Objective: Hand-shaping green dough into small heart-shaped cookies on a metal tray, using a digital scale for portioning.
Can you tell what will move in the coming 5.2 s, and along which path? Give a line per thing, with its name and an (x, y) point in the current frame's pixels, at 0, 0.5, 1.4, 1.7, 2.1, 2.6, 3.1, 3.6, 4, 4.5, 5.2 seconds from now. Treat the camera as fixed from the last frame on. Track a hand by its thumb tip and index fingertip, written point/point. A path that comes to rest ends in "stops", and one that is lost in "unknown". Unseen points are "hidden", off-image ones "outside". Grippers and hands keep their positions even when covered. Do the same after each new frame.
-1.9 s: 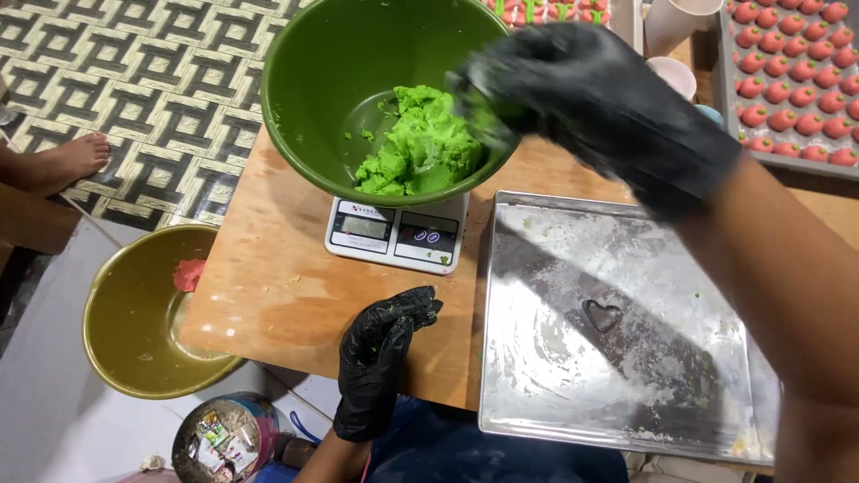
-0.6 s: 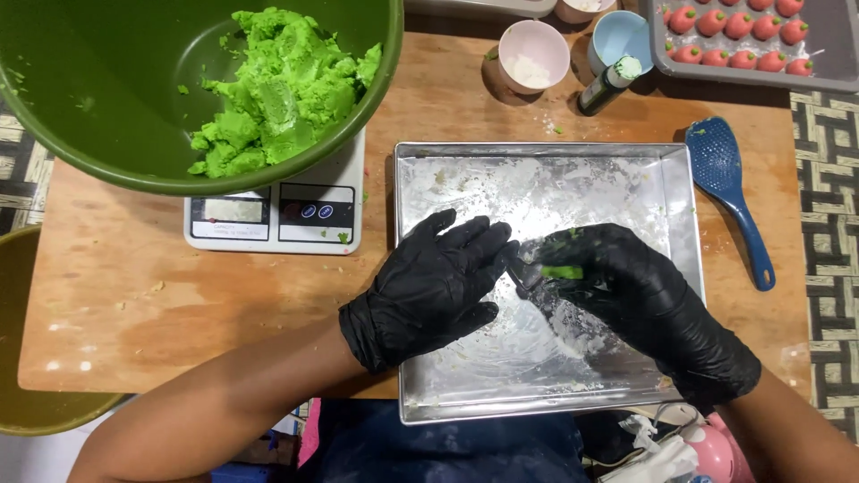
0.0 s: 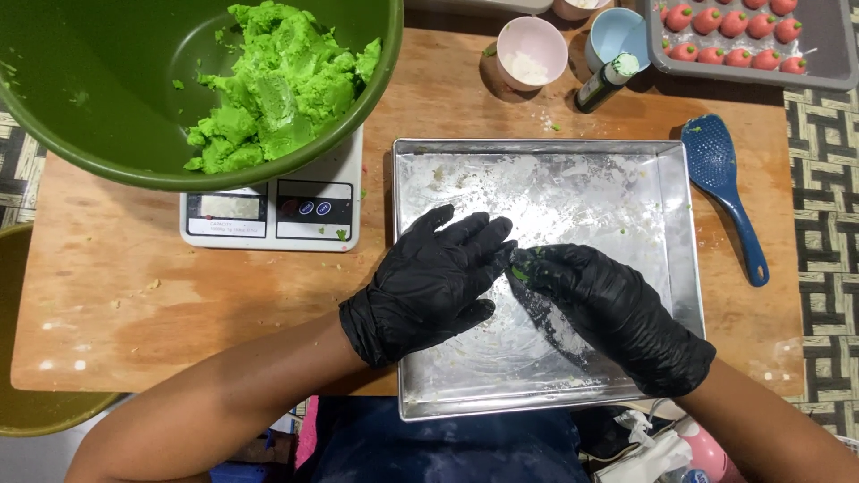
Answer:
left hand: (489, 306)/(510, 255) (491, 305)/(519, 255) (492, 307)/(511, 260) (492, 309)/(511, 262) (490, 310)/(510, 264) (490, 316)/(513, 265) (494, 298)/(498, 279) (492, 301)/(501, 274) (493, 297)/(498, 277) (493, 300)/(505, 270) (492, 300)/(506, 272)
right hand: (540, 294)/(525, 258) (542, 294)/(533, 262) (556, 283)/(531, 241) (550, 283)/(540, 254) (547, 280)/(541, 255) (540, 307)/(530, 250) (542, 319)/(509, 280) (511, 316)/(510, 268) (552, 308)/(541, 257) (524, 308)/(518, 249) (581, 295)/(554, 247)

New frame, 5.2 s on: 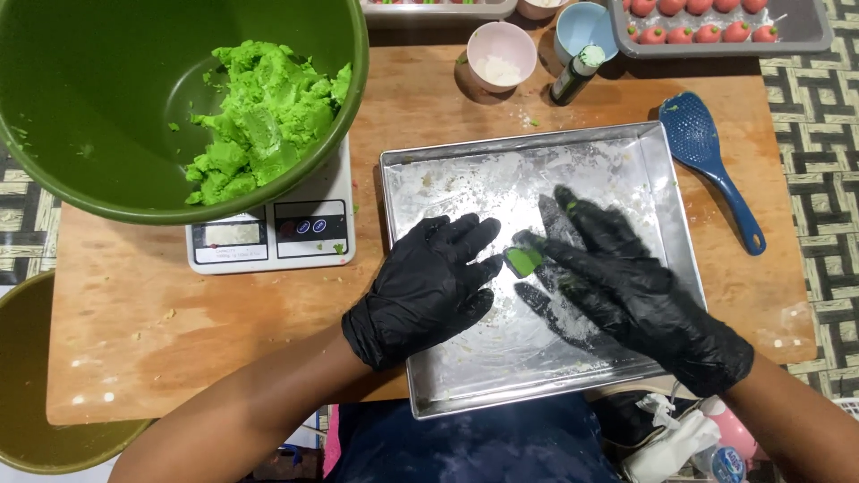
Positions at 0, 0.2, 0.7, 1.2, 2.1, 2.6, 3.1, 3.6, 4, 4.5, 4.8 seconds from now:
left hand: (487, 294)/(498, 265) (486, 294)/(498, 264) (487, 291)/(499, 264) (487, 295)/(496, 265) (488, 297)/(510, 260) (485, 297)/(499, 263) (484, 296)/(501, 259) (476, 286)/(488, 263) (476, 282)/(500, 247) (474, 278)/(491, 258) (475, 279)/(494, 255)
right hand: (569, 279)/(537, 235) (532, 309)/(525, 239) (571, 276)/(536, 230) (539, 263)/(529, 226) (565, 256)/(549, 238) (577, 278)/(524, 248) (550, 278)/(516, 248) (540, 284)/(496, 249) (548, 283)/(501, 242) (549, 285)/(503, 236) (539, 298)/(521, 233)

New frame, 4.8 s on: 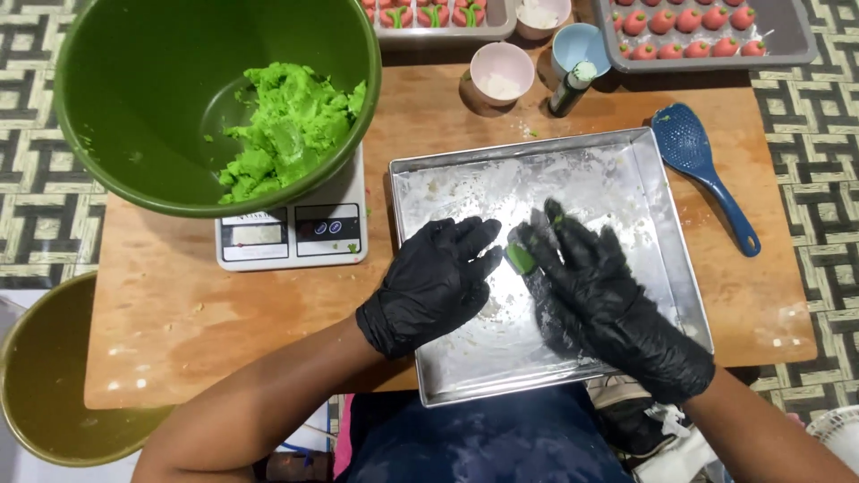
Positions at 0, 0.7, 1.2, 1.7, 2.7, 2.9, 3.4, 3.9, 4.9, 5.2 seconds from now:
right hand: (539, 296)/(521, 235) (530, 309)/(529, 237) (542, 286)/(532, 236) (520, 284)/(515, 243) (507, 319)/(496, 254) (516, 315)/(495, 261) (512, 311)/(506, 231) (510, 302)/(507, 229) (518, 323)/(528, 235) (535, 303)/(557, 211)

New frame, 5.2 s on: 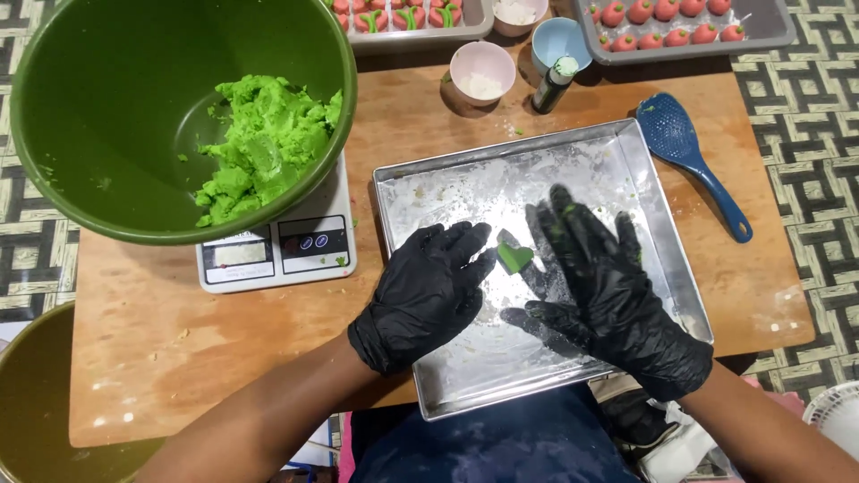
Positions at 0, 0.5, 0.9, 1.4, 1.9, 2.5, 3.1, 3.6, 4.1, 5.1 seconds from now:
left hand: (476, 285)/(495, 256) (475, 284)/(494, 258) (473, 284)/(490, 252) (474, 286)/(490, 254) (475, 289)/(487, 262) (474, 286)/(483, 266) (476, 287)/(476, 277) (476, 284)/(482, 267) (478, 286)/(489, 258) (477, 286)/(492, 256)
right hand: (526, 304)/(543, 210) (524, 303)/(532, 216) (509, 328)/(501, 246) (505, 328)/(492, 251) (537, 296)/(536, 218) (495, 330)/(488, 245) (488, 324)/(499, 224) (488, 321)/(491, 234) (512, 290)/(558, 197) (509, 299)/(516, 214)

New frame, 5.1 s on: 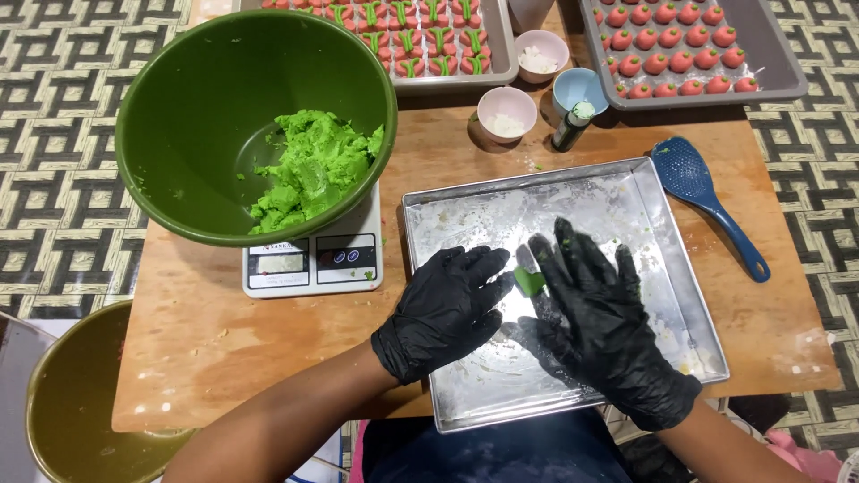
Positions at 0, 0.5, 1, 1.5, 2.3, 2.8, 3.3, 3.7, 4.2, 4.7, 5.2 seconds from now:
small piece of green dough: (530, 282) (521, 286) (526, 280) (555, 277) (533, 272) (521, 269) (524, 274) stops
heart-shaped cookie cutter: (529, 284) (516, 286) (522, 281) (552, 279) (533, 277) (524, 277) stops
left hand: (497, 307)/(513, 278) (484, 293)/(501, 290) (489, 294)/(506, 298) (488, 294)/(504, 294) (480, 283)/(488, 260) (490, 297)/(507, 266) (491, 306)/(501, 269) (487, 297)/(506, 265) (488, 304)/(499, 274) (488, 308)/(497, 283) (488, 311)/(499, 287)
right hand: (527, 319)/(536, 241) (512, 289)/(495, 250) (514, 300)/(497, 258) (555, 263)/(518, 232) (515, 325)/(505, 248) (512, 326)/(512, 237) (516, 319)/(510, 244) (517, 312)/(519, 239) (520, 310)/(517, 241) (514, 317)/(505, 255) (549, 300)/(533, 278)

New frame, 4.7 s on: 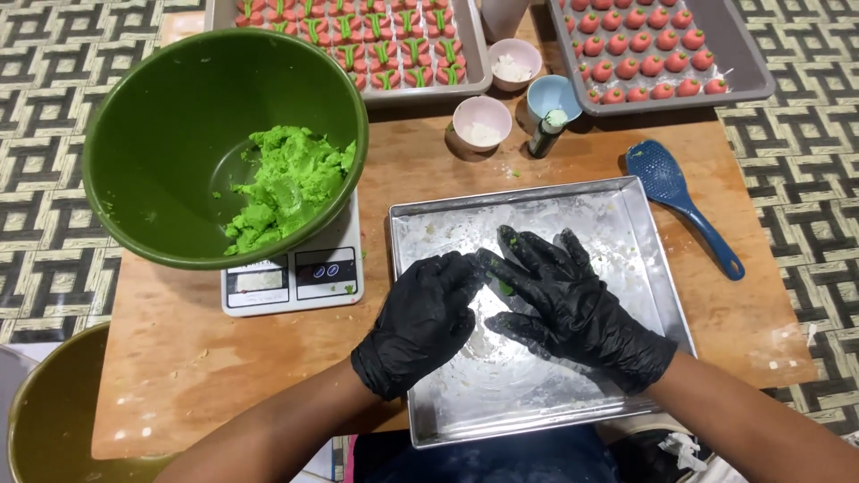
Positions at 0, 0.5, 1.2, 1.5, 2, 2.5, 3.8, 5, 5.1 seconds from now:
small piece of green dough: (505, 286) (504, 281) (504, 279) (503, 279) (499, 282) (499, 280) (498, 312) (509, 277) (511, 275)
heart-shaped cookie cutter: (503, 288) (503, 288) (503, 283) (501, 283) (498, 286) (498, 284) (496, 316) (508, 280) (510, 279)
left hand: (468, 315)/(476, 289) (468, 317)/(478, 293) (472, 319)/(486, 287) (474, 316)/(484, 287) (471, 319)/(481, 289) (471, 318)/(480, 290) (486, 307)/(496, 288) (469, 289)/(473, 276) (472, 293)/(474, 277)
right hand: (492, 323)/(480, 262) (524, 305)/(508, 284) (512, 319)/(508, 298) (515, 318)/(516, 299) (524, 296)/(529, 287) (506, 314)/(501, 254) (499, 340)/(489, 296) (493, 306)/(493, 263) (492, 306)/(493, 262)

